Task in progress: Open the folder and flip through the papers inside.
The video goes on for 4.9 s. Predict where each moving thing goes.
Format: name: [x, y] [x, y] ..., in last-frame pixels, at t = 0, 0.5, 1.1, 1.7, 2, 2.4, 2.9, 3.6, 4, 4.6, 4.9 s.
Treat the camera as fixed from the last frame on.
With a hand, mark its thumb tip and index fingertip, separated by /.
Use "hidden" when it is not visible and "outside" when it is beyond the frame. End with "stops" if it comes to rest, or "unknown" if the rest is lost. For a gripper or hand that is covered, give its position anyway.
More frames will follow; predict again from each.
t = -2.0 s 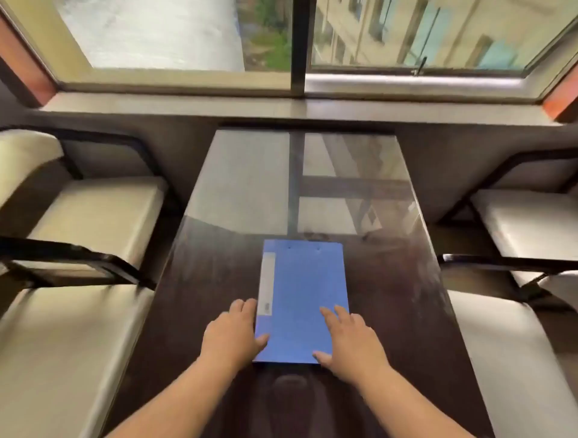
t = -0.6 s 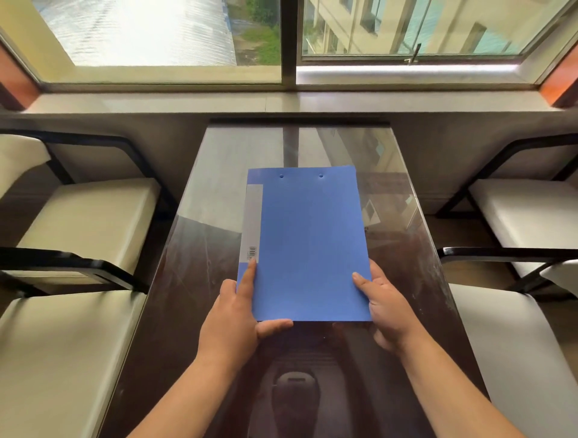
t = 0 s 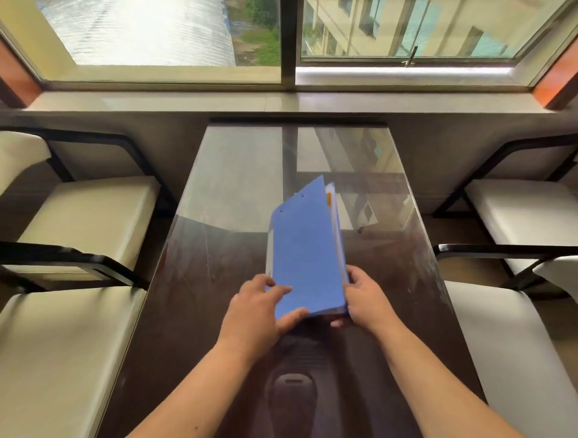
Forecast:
blue folder: [305, 253] [309, 285] [319, 239] [321, 243] [274, 227] [265, 213] [256, 207] [283, 207] [276, 204] [276, 205] [286, 203]
orange-banded menu sheet: hidden hidden hidden hidden [330, 243] [328, 213] [322, 208] [234, 168] [231, 181] [230, 188] [178, 235]
orange-banded menu sheet: hidden hidden hidden hidden hidden hidden hidden [342, 205] [338, 202] [336, 191] [245, 166]
white menu sheet with drink pictures: hidden hidden hidden hidden hidden hidden hidden hidden hidden [364, 274] [348, 201]
left hand: [305, 312]/[288, 289] [293, 342]/[270, 299] [293, 309]/[259, 250] [260, 289]/[253, 252] [226, 263]/[250, 275] [220, 271]/[244, 314] [349, 276]/[318, 239] [201, 231]/[203, 244] [324, 261]/[307, 251] [315, 246]/[309, 251] [209, 232]/[217, 245]
right hand: [332, 289]/[328, 274] [352, 323]/[344, 307] [367, 276]/[351, 267] [366, 266]/[353, 273] [365, 274]/[358, 262] [370, 245]/[364, 232] [365, 237]/[357, 224] [399, 225]/[383, 215] [391, 222]/[373, 212] [397, 220]/[374, 214] [404, 223]/[383, 215]

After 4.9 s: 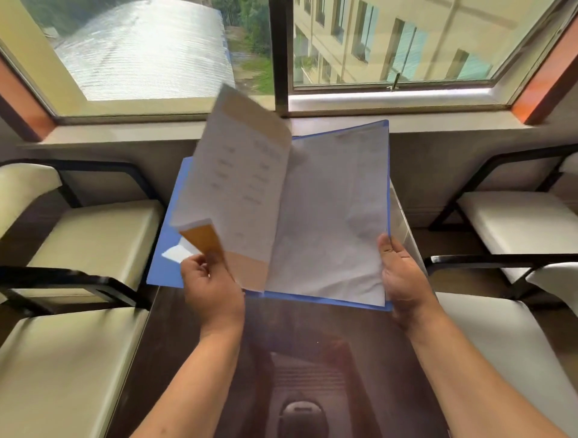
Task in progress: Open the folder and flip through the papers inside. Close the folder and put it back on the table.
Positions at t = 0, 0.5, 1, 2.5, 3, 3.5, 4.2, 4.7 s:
blue folder: [275, 220] [268, 220] [271, 219] [276, 216] [302, 215] [304, 213] [312, 414] [312, 429]
orange-banded menu sheet: [237, 190] [232, 212] [233, 208] hidden hidden hidden hidden hidden
white menu sheet with drink pictures: [331, 217] [325, 210] [328, 194] [248, 199] hidden hidden hidden hidden
left hand: [206, 248]/[213, 260] [342, 280]/[318, 254] [310, 256]/[303, 264] [254, 279]/[251, 269] [249, 253]/[242, 246] [254, 255]/[248, 251] outside outside/[261, 437]
right hand: [381, 235]/[362, 228] [375, 230]/[353, 225] [377, 229]/[355, 227] [373, 232]/[354, 227] [368, 223]/[344, 230] [355, 243]/[345, 235] outside outside

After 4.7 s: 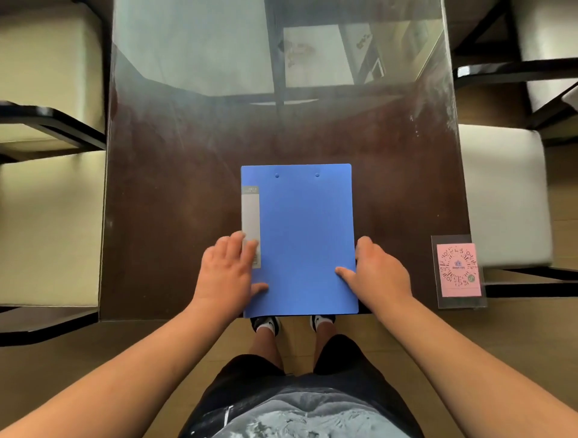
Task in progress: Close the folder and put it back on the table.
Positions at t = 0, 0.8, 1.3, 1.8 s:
blue folder: [299, 238] [355, 232] [374, 232] [376, 233]
left hand: [268, 287]/[250, 246] [344, 285]/[341, 230] [361, 286]/[356, 232] [364, 285]/[358, 230]
right hand: [338, 270]/[360, 260] [362, 290]/[362, 253] [384, 290]/[383, 254] [363, 295]/[366, 260]

